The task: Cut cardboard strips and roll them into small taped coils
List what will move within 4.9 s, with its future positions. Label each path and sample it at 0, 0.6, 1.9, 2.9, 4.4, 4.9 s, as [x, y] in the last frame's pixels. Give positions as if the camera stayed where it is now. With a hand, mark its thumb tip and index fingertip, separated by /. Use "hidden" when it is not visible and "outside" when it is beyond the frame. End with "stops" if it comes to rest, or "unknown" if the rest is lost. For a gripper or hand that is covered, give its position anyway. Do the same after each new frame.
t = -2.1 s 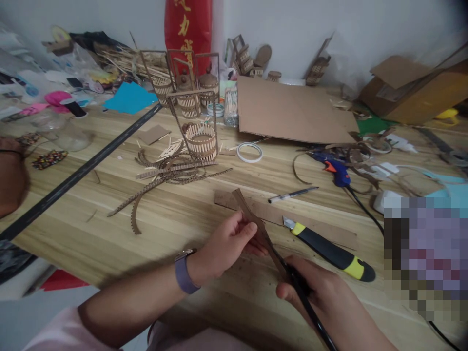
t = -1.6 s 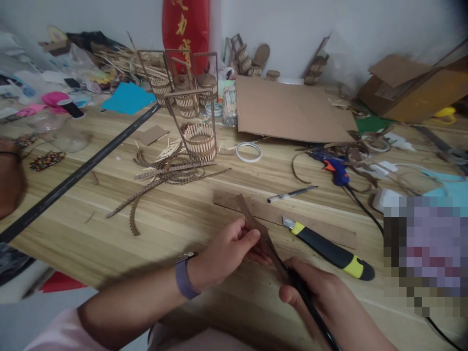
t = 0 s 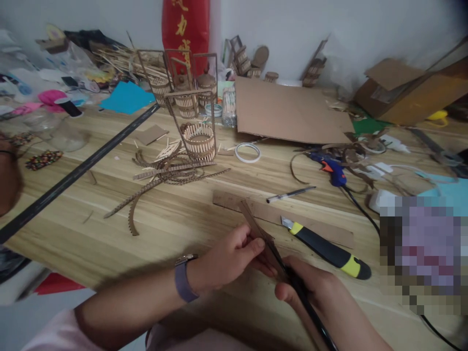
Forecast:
narrow brown cardboard strip: [278, 270] [278, 267] [280, 273] [282, 277] [285, 281] [286, 286]
left hand: [274, 240]/[269, 244] [267, 229]/[260, 236] [272, 238]/[268, 242] stops

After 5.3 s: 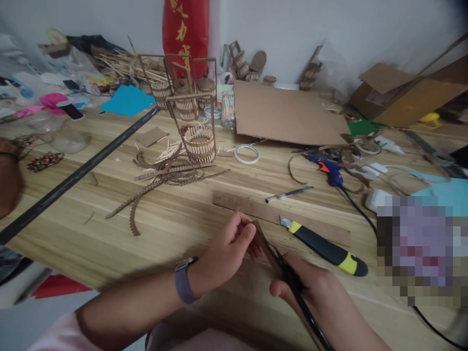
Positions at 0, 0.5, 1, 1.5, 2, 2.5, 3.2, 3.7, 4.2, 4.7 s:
narrow brown cardboard strip: [287, 283] [288, 285] [287, 286] [289, 287] [290, 295] [295, 298] [291, 280] [292, 272] [305, 224] [286, 208]
black scissors: [292, 278] [293, 278] [292, 281] [293, 279] [304, 269] [345, 217] [341, 209] stops
left hand: [260, 223]/[255, 234] [261, 228]/[253, 241] [261, 227]/[254, 240] [263, 230]/[255, 244] [265, 229]/[256, 242] [263, 225]/[252, 236] [252, 210]/[242, 221] [235, 197]/[229, 205] [294, 270]/[287, 286] [288, 268]/[275, 273]
right hand: [267, 280]/[287, 287] [270, 290]/[283, 284] [267, 287]/[283, 286] [268, 281]/[282, 282] [278, 266]/[288, 268] [327, 214]/[345, 227] [305, 240]/[310, 247] [285, 278]/[297, 309] [308, 219]/[296, 236] [281, 237]/[264, 232]

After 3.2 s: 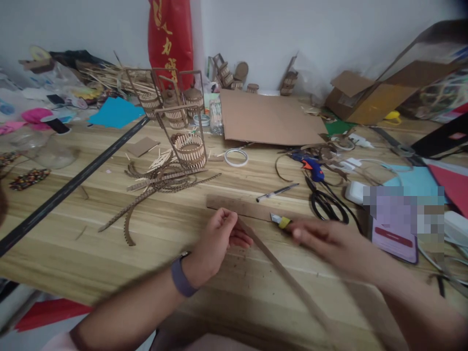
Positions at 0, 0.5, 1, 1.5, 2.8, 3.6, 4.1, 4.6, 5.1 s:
narrow brown cardboard strip: [282, 271] [282, 263] [290, 217] [273, 204] [254, 199] [252, 196] [252, 196] [251, 201] [253, 195]
left hand: [243, 210]/[235, 221] [226, 198]/[222, 207] [281, 259]/[278, 276] [277, 259]/[268, 266] [267, 241]/[259, 247] [268, 243]/[258, 246] stops
right hand: [294, 233]/[299, 239] [276, 270]/[291, 299] [291, 212]/[284, 230] [270, 232]/[256, 229] [267, 242]/[265, 244] [269, 248]/[262, 249] [268, 251]/[261, 250] [268, 251]/[261, 252] [269, 247]/[263, 255]

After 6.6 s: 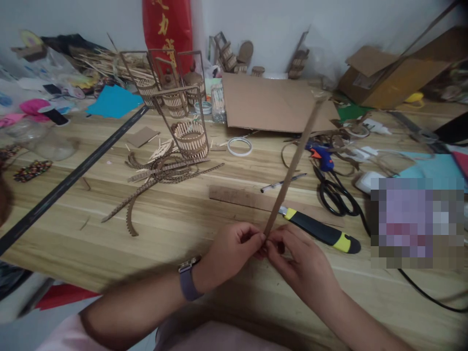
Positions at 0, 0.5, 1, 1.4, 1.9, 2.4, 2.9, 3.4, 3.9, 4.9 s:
narrow brown cardboard strip: [292, 171] [296, 162] [282, 174] [278, 177] [278, 176] [258, 187] [253, 187] [255, 178] [247, 202] [267, 206]
left hand: [267, 235]/[267, 248] [268, 241]/[267, 249] [265, 242]/[263, 251] [265, 242]/[261, 253] [264, 241]/[263, 252] [268, 233]/[263, 247] [268, 228]/[263, 243] [266, 231]/[263, 246] [269, 231]/[263, 253] [267, 249]/[264, 263]

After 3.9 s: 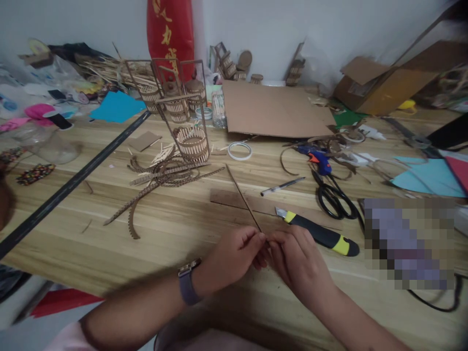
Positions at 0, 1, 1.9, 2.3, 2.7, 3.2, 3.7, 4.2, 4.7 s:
narrow brown cardboard strip: [247, 205] [267, 209] [262, 207] [259, 208] [258, 208] [253, 208] [244, 207] [248, 203] [259, 197]
left hand: [269, 233]/[263, 256] [267, 251]/[265, 265] [266, 244]/[264, 254] [264, 247]/[263, 257] [265, 249]/[263, 260] [268, 240]/[266, 250] [266, 248]/[269, 247] [261, 241]/[263, 247] [254, 244]/[252, 247]
right hand: [273, 239]/[269, 248] [276, 244]/[270, 251] [275, 245]/[269, 243] [274, 243]/[269, 247] [277, 243]/[274, 247] [277, 240]/[274, 243] [272, 244]/[271, 250] [268, 246]/[266, 253] [266, 248]/[262, 251]

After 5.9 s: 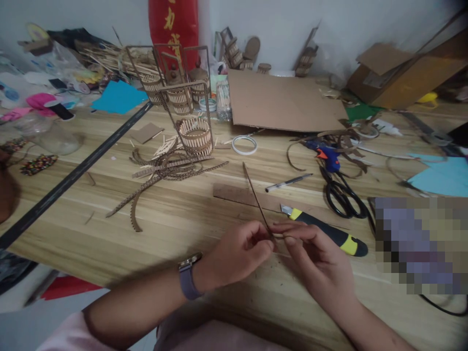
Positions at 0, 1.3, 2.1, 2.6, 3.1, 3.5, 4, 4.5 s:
narrow brown cardboard strip: [259, 205] [260, 191] [264, 201] [277, 195] [275, 196] [271, 199] stops
left hand: [270, 245]/[269, 249] [256, 235]/[256, 244] [266, 236]/[266, 242] [260, 237]/[264, 247] [264, 233]/[267, 246] [260, 234]/[264, 242] [260, 233]/[264, 243] [260, 234]/[267, 240]
right hand: [286, 237]/[282, 240] [272, 246]/[269, 249] [282, 242]/[276, 243] [275, 244]/[271, 243] [280, 242]/[275, 240] [274, 244]/[268, 243] [277, 242]/[272, 240] [282, 237]/[280, 239]

